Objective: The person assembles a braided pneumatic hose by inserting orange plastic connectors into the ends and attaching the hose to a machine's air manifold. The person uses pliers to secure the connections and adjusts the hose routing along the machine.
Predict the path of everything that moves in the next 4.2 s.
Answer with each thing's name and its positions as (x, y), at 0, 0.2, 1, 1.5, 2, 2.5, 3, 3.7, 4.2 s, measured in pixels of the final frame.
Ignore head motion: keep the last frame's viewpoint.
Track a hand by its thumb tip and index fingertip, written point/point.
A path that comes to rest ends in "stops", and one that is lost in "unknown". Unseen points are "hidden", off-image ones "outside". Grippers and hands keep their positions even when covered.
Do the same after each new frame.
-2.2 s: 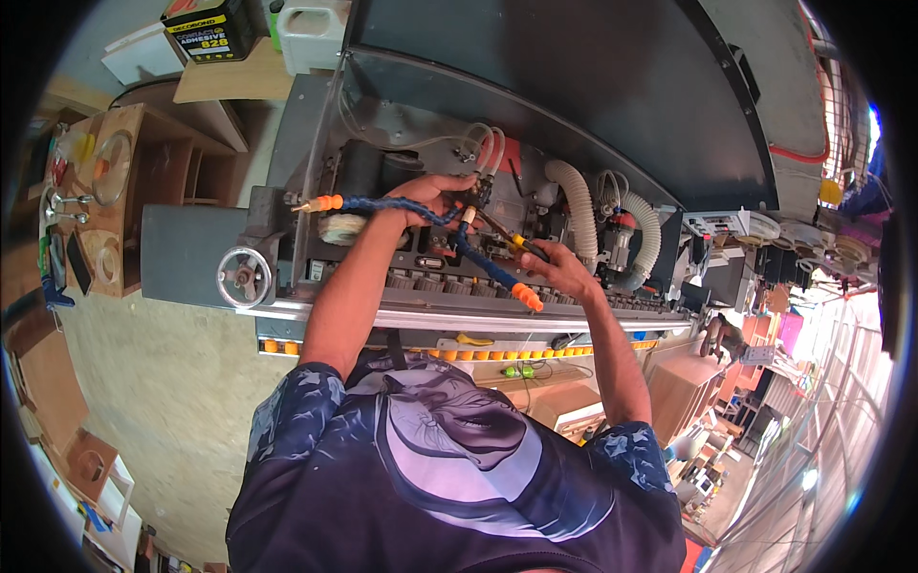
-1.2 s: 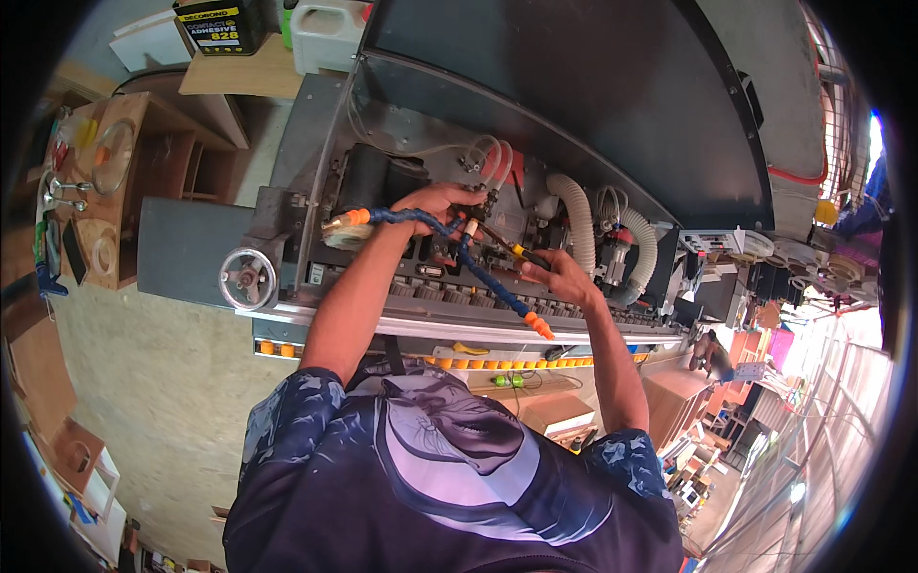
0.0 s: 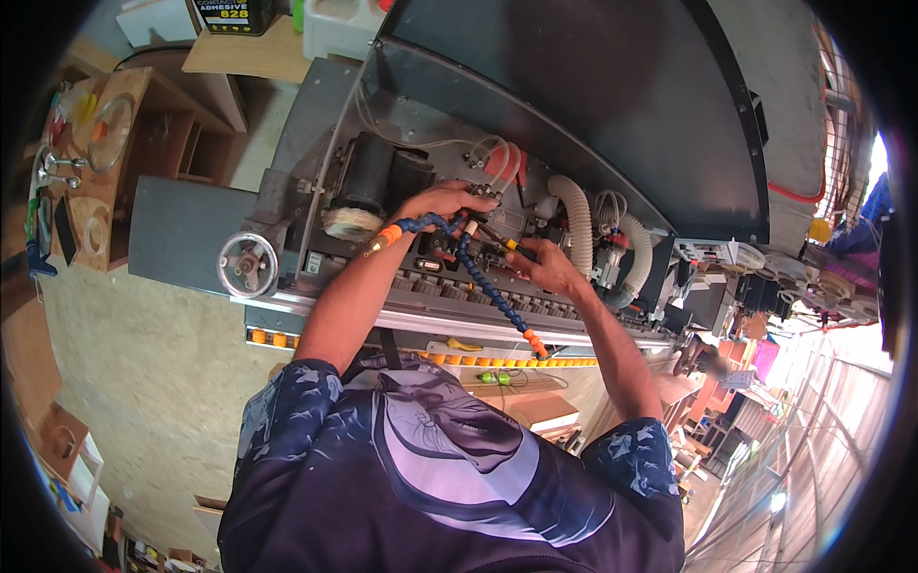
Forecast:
blue segmented hose with orange nozzle and white connector: (491, 292) (485, 295) (483, 293) (466, 272) (456, 249) (446, 246) (422, 241) (408, 231) (424, 245)
blue segmented hose with orange and brass nozzle: (413, 225) (429, 240) (437, 247) (429, 231) (406, 207) (415, 213) (423, 221) (415, 209) (424, 215)
yellow-handled pliers: (506, 244) (505, 243) (501, 236) (512, 240) (516, 242) (512, 239) (532, 240) (502, 226) (502, 226)
left hand: (493, 205)/(486, 205) (494, 210)/(486, 207) (497, 218)/(488, 206) (495, 210)/(483, 206) (492, 192)/(489, 204) (497, 197)/(490, 208) (502, 199)/(490, 204) (495, 191)/(489, 201) (487, 224)/(487, 207)
right hand: (509, 258)/(516, 264) (509, 260)/(516, 265) (500, 252)/(515, 251) (511, 255)/(529, 254) (517, 257)/(528, 254) (515, 251)/(527, 255) (539, 256)/(552, 249) (460, 242)/(438, 259) (445, 238)/(423, 241)

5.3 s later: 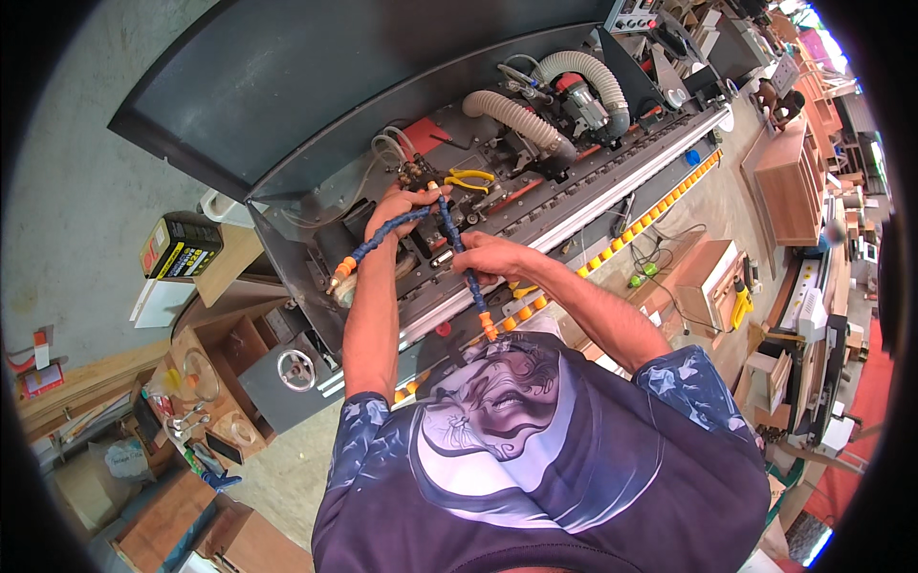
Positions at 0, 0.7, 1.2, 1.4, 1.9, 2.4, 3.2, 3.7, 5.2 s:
blue segmented hose with orange nozzle and white connector: (463, 261) (479, 243) (484, 239) (486, 234) (479, 241) (482, 238) (480, 240) (483, 236) (471, 233)
blue segmented hose with orange and brass nozzle: (382, 233) (389, 224) (382, 222) (392, 226) (386, 228) (380, 228) (389, 228) (377, 231) (360, 227)
left hand: (436, 191)/(433, 177) (422, 160)/(439, 177) (422, 162)/(436, 176) (426, 163)/(439, 176) (415, 154)/(441, 173) (413, 153)/(438, 172) (417, 152)/(446, 172) (411, 154)/(440, 172) (402, 154)/(427, 176)
right hand: (455, 268)/(448, 260) (481, 248)/(482, 260) (487, 245)/(489, 255) (486, 243)/(496, 252) (474, 253)/(486, 256) (484, 242)/(491, 254) (477, 247)/(484, 257) (486, 246)/(488, 246) (472, 241)/(472, 256)

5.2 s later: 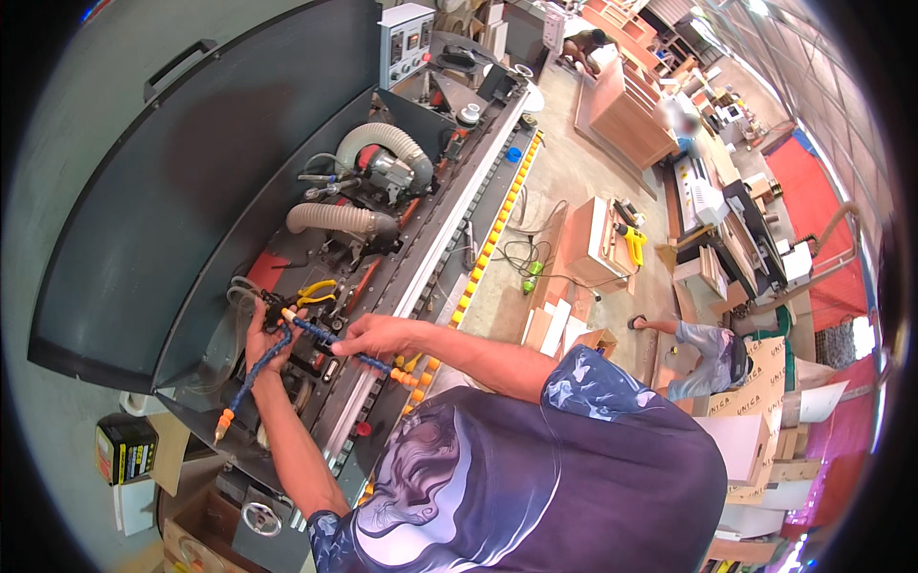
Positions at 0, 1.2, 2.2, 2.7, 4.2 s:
blue segmented hose with orange nozzle and white connector: (336, 341) (337, 342) (344, 343) (340, 335) (400, 354)
right hand: (338, 348)/(348, 358) (350, 353)/(366, 352) (344, 340)/(352, 357) (345, 342)/(358, 343) (435, 366)/(445, 378)

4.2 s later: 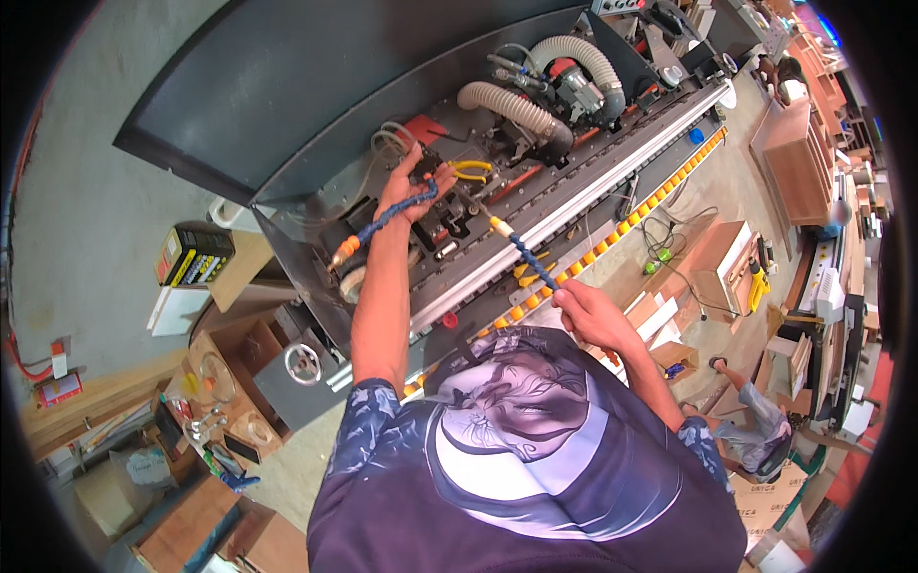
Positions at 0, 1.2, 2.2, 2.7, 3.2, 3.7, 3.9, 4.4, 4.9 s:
blue segmented hose with orange nozzle and white connector: (534, 262) (648, 219) (665, 202) (671, 171) (664, 168) (657, 178) stops
blue segmented hose with orange and brass nozzle: (382, 221) (392, 253) (423, 247) stops
air manifold with clear tubes: (423, 160) (411, 180) (428, 180) stops
black utility knife: hidden (631, 194) hidden hidden hidden hidden hidden (661, 207) (604, 257)
left hand: (413, 144)/(434, 161) (425, 187)/(414, 180) (506, 302)/(491, 269) (496, 259)/(493, 250) (509, 241)/(504, 233) (522, 224)/(513, 222) (520, 219)/(511, 218) (521, 222)/(513, 219) (524, 229)/(522, 222)
right hand: (559, 292)/(559, 309) (622, 223)/(617, 230) (640, 208)/(642, 217) (642, 179)/(648, 193) (641, 180)/(658, 187) (627, 187)/(646, 193) (625, 188)/(638, 195) (660, 195)/(661, 199) (596, 231)/(594, 234)

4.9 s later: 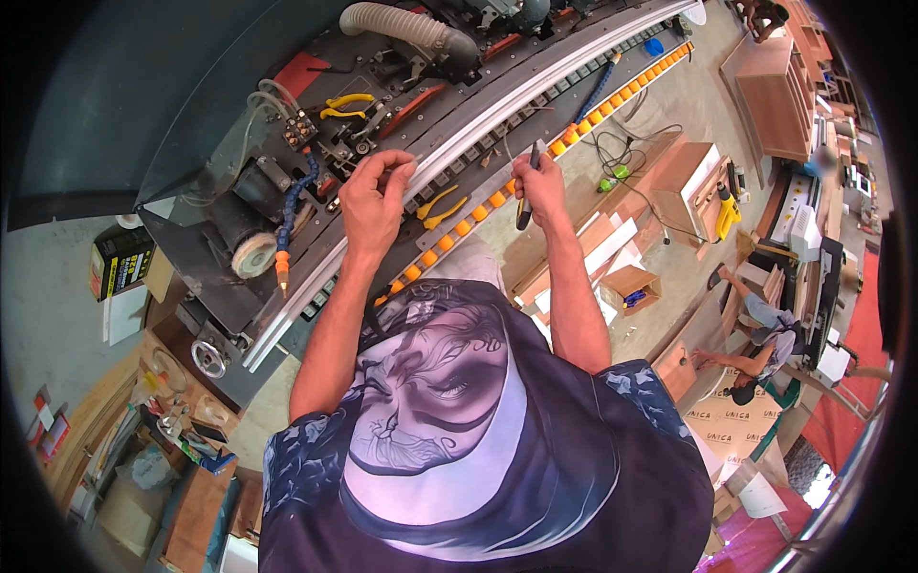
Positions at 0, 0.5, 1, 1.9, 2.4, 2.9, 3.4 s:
black utility knife: (528, 186) (515, 189) (502, 202) (499, 176) (450, 179) stops
right hand: (518, 156)/(517, 158) (507, 204)/(515, 158) (501, 215)/(505, 173) (502, 204)/(507, 198) (454, 202)/(463, 186) stops

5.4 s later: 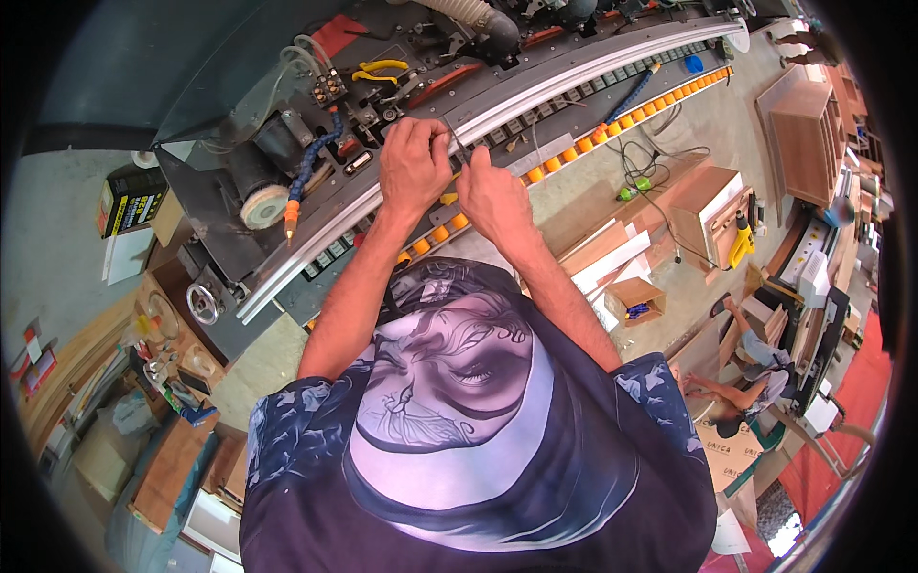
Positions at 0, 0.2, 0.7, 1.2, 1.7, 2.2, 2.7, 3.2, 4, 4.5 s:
black utility knife: (463, 150) (461, 157) (466, 159) (462, 162) (463, 156) (463, 158) (459, 158) (459, 157) (596, 187) (598, 117)
left hand: (440, 138)/(439, 132) (440, 145)/(439, 140) (441, 137)/(440, 133) (441, 141)/(441, 136) (440, 138)/(438, 133) (441, 141)/(441, 136) (439, 139)/(437, 135) (439, 139)/(438, 133) (428, 123)/(423, 121) (422, 121)/(420, 117)
right hand: (464, 170)/(480, 170) (462, 177)/(480, 178) (461, 183)/(480, 185) (460, 185)/(477, 186) (462, 180)/(479, 182) (460, 182)/(479, 184) (456, 179)/(474, 181) (458, 178)/(476, 180) (627, 162)/(602, 160) (576, 124)/(611, 120)

